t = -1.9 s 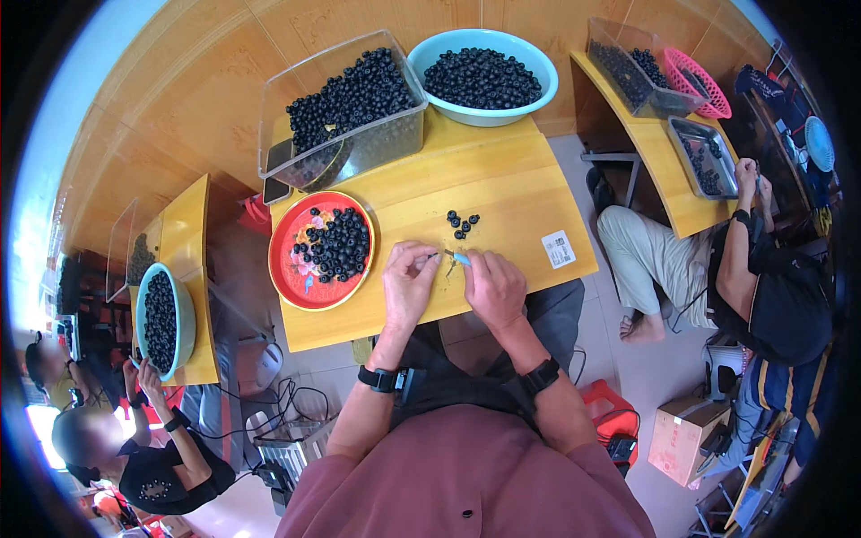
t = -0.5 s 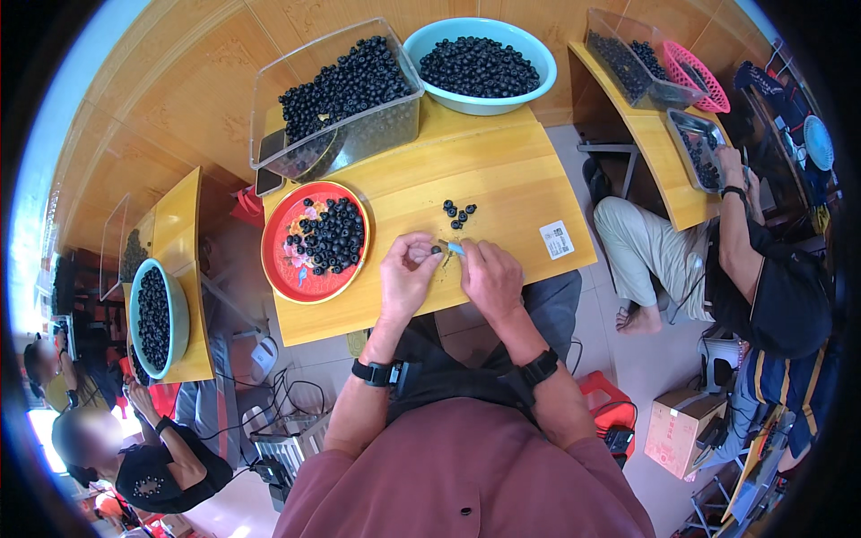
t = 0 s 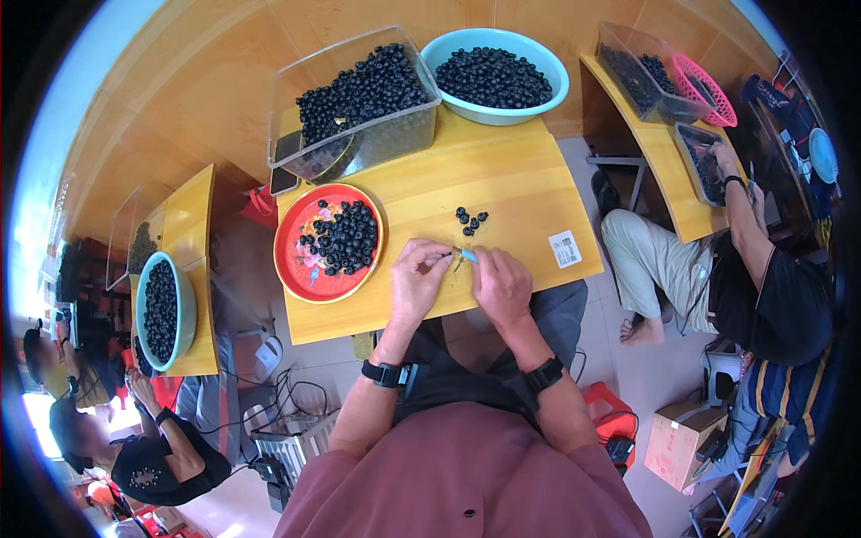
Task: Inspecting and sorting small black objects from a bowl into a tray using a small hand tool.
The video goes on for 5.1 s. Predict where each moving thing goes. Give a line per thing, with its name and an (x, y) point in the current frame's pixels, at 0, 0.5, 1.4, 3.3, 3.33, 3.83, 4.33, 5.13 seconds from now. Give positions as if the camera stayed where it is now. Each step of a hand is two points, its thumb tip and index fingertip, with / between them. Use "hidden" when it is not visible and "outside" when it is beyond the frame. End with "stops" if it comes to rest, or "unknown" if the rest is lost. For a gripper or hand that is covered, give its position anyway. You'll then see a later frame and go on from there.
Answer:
small black nut: (468, 231) (468, 231) (468, 231) (445, 247) stops

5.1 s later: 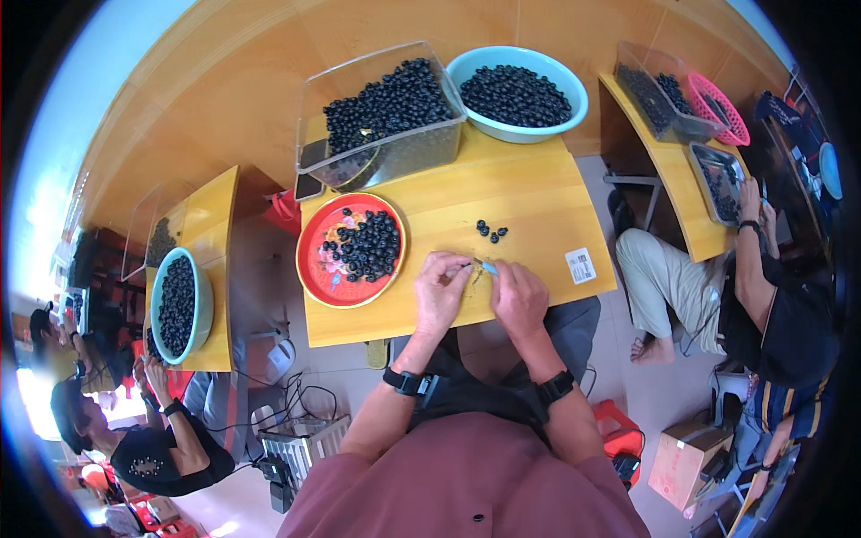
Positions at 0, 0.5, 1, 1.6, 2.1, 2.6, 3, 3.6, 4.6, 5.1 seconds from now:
small black nut: (480, 223) (480, 223) (476, 222) (457, 240) (464, 259) (470, 263) (470, 264) (465, 261) hidden hidden
left hand: (468, 270)/(465, 261) (370, 251)/(366, 240) (469, 227)/(477, 213) (458, 245)/(452, 236) (464, 265)/(459, 256) (470, 271)/(464, 255) (469, 271)/(462, 256) (465, 267)/(463, 255) (439, 236)/(446, 222) (470, 246)/(477, 232)

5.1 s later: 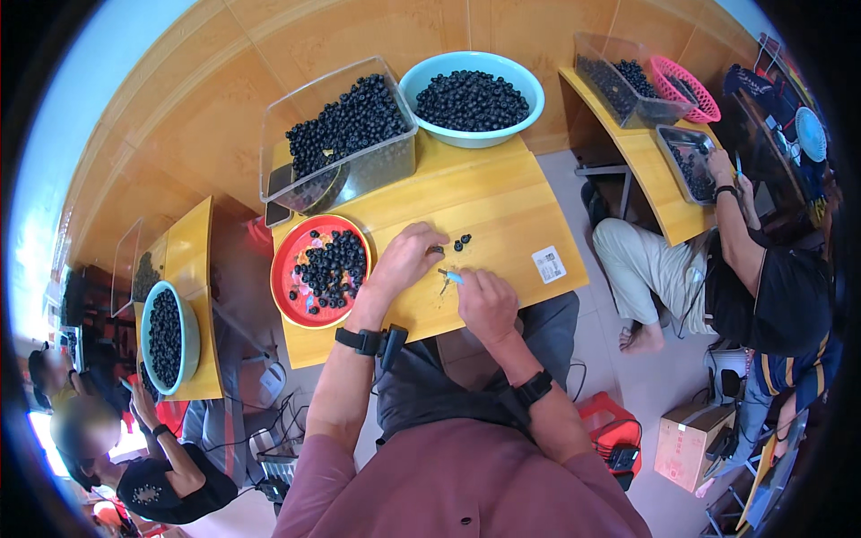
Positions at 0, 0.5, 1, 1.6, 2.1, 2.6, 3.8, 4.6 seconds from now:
small black nut: (437, 249) (428, 264) (431, 273) (437, 276) (438, 277) (432, 275) (428, 273) (438, 276)
left hand: (438, 256)/(444, 241) (432, 268)/(427, 261) (436, 277)/(429, 266) (441, 283)/(434, 264) (442, 282)/(431, 263) (436, 279)/(432, 272) (432, 279)/(427, 267) (440, 282)/(433, 269)

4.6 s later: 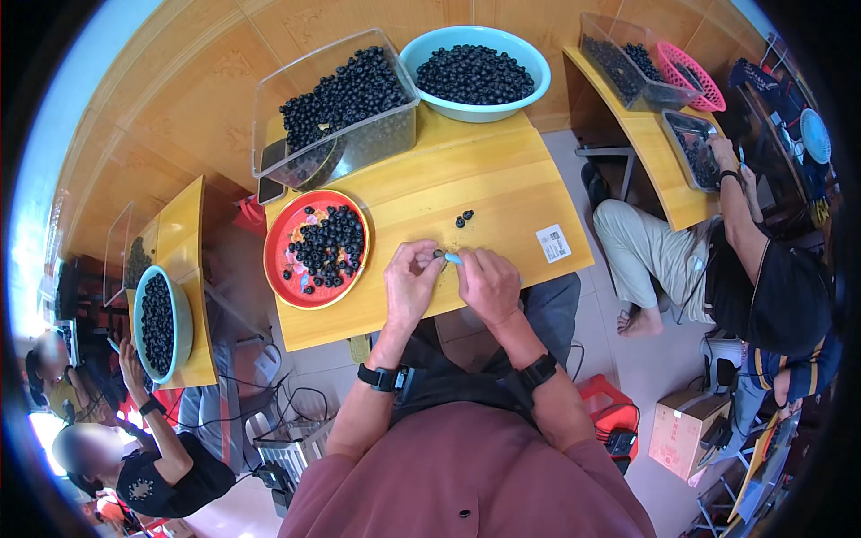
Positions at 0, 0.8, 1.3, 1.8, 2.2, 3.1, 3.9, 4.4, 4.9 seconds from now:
small black nut: (460, 222) (460, 222) (457, 223) (429, 248) (434, 252) (437, 254) (432, 252) stops
left hand: (440, 259)/(433, 245) (346, 245)/(340, 232) (458, 230)/(462, 212) (435, 252)/(428, 244) (437, 257)/(433, 246) (440, 259)/(429, 243) (436, 257)/(434, 248) stops

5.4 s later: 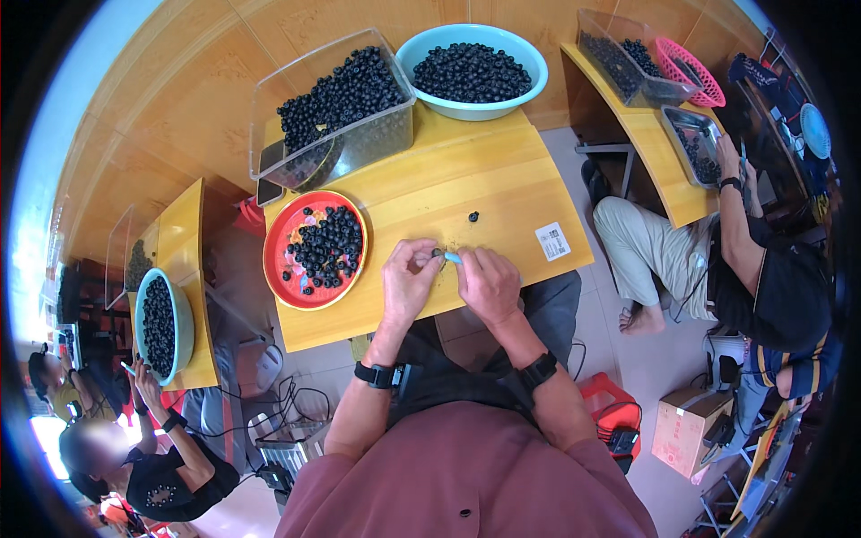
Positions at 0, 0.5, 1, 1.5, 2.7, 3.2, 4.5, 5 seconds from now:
small black nut: (437, 253) (436, 253) (410, 255) hidden hidden hidden hidden hidden
small black nut: (474, 217) (474, 217) (474, 217) (474, 217) (445, 231) (436, 253) stops
left hand: (439, 258)/(433, 244) (438, 257)/(428, 239) (411, 259)/(406, 251) (430, 231)/(427, 216) (448, 240)/(442, 229) (442, 258)/(434, 242) stops

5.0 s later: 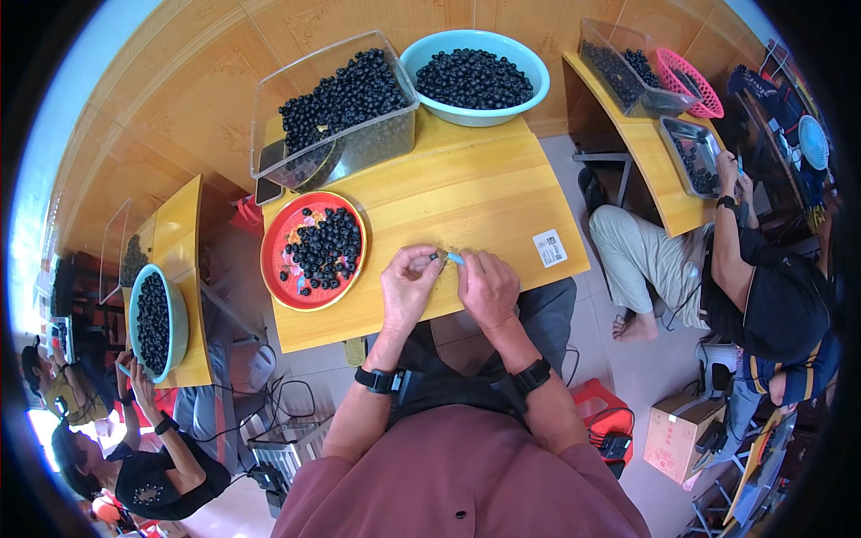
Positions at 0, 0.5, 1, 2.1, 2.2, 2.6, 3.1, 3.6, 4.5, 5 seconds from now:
small blue-handled knife: (455, 257) (454, 259) (451, 262) (457, 255) (457, 254) (472, 226) (491, 223) (504, 220) (486, 222) (475, 225)
round red tray with yellow rim: (313, 250) (313, 250) (313, 250) (313, 250) (313, 250) (318, 248) (320, 247) (326, 252) (355, 251) (363, 58)
small black nut: (436, 256) (431, 253) (436, 256) (386, 255) hidden hidden hidden hidden hidden hidden
left hand: (440, 262)/(434, 251) (435, 259)/(425, 245) (439, 262)/(429, 246) (390, 257)/(387, 249) (354, 255)/(345, 241) (306, 284)/(283, 273) (315, 280)/(287, 272) (324, 292)/(299, 275) (323, 286)/(321, 270) (320, 95)/(328, 79)
right hand: (462, 261)/(466, 256) (462, 262)/(465, 256) (458, 264)/(464, 261) (466, 262)/(468, 252) (466, 262)/(468, 252) (478, 243)/(481, 219) (502, 234)/(504, 214) (514, 232)/(518, 214) (496, 233)/(502, 217) (483, 236)/(493, 223)

